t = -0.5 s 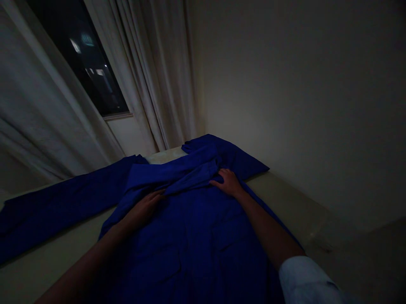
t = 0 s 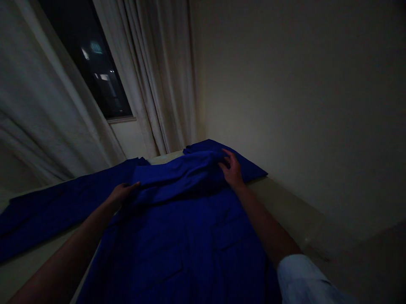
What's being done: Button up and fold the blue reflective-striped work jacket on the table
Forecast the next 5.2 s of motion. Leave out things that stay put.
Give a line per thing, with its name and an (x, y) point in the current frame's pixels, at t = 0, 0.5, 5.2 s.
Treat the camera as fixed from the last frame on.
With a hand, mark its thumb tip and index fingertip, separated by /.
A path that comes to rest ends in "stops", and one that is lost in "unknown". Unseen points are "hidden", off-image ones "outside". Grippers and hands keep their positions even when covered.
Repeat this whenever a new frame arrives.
blue work jacket with reflective stripes: (187, 228) (190, 224) (225, 175)
right hand: (218, 165)/(221, 153) (217, 157)/(220, 152) (207, 102)/(213, 110)

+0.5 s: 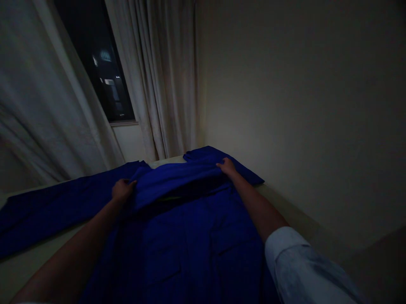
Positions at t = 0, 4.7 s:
blue work jacket with reflective stripes: (187, 230) (224, 181)
right hand: (216, 164)/(219, 159) (210, 113)/(214, 120)

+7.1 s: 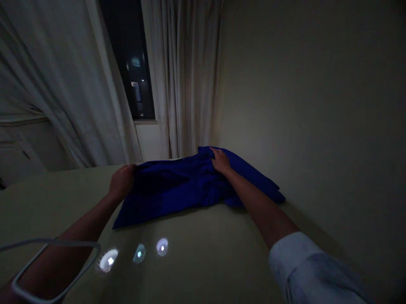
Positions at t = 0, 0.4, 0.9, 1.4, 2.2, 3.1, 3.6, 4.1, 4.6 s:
blue work jacket with reflective stripes: (178, 187) (181, 193) (187, 240) (178, 238) (175, 227) (176, 230) (177, 229) (175, 223) (179, 217)
right hand: (211, 157)/(210, 147) (267, 156)/(243, 162) (203, 184)/(206, 175) (166, 150)/(161, 147) (231, 143)/(226, 145) (184, 143)/(185, 140) (184, 178)/(185, 171) (175, 171)/(178, 171) (180, 168)/(180, 171)

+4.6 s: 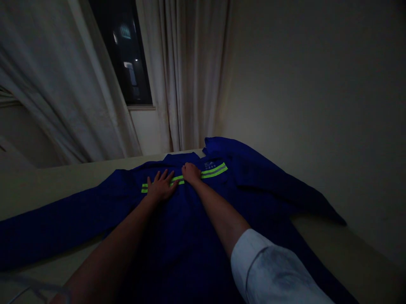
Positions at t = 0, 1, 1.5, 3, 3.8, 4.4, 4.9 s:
blue work jacket with reflective stripes: (190, 236) (197, 266) (195, 269) (199, 248) (200, 238) (195, 236) (194, 243)
left hand: (178, 180)/(173, 172) outside outside (205, 201)/(210, 195) (209, 209)/(212, 203) (184, 188)/(182, 178) (185, 188)/(183, 178)
right hand: (186, 165)/(186, 167) outside outside outside (188, 173)/(188, 172) stops

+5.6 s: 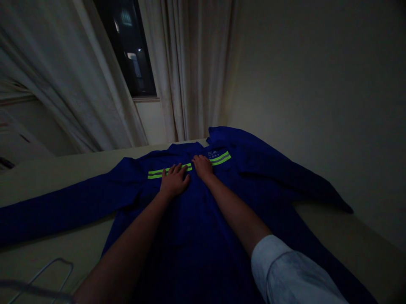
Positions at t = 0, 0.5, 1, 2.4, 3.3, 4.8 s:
blue work jacket with reflective stripes: (197, 224) (196, 223) (197, 226) (199, 239) stops
left hand: (189, 175)/(187, 166) (189, 175)/(187, 166) (189, 175)/(188, 166) outside outside outside
right hand: (193, 161)/(194, 161) (192, 161)/(192, 161) (195, 166)/(193, 167) outside outside outside

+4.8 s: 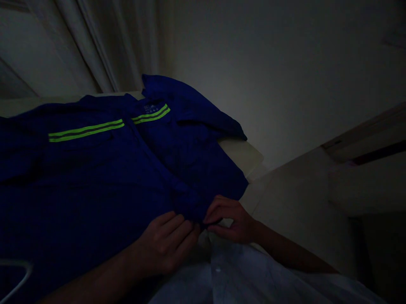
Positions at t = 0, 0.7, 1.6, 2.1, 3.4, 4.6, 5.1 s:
blue work jacket with reflective stripes: (130, 173) (133, 180) (132, 182) (132, 184) (134, 182) (134, 185) (132, 192)
left hand: (193, 236)/(199, 230) (202, 252)/(199, 252) (209, 240)/(201, 248) (205, 229)/(198, 238) (206, 228)/(200, 234) (181, 220)/(197, 236) (197, 235)/(202, 255)
right hand: (208, 230)/(204, 224) (202, 229)/(200, 228) (205, 234)/(205, 224) (205, 228)/(207, 221) (203, 234)/(204, 223) (190, 224)/(197, 221) (197, 236)/(201, 231)

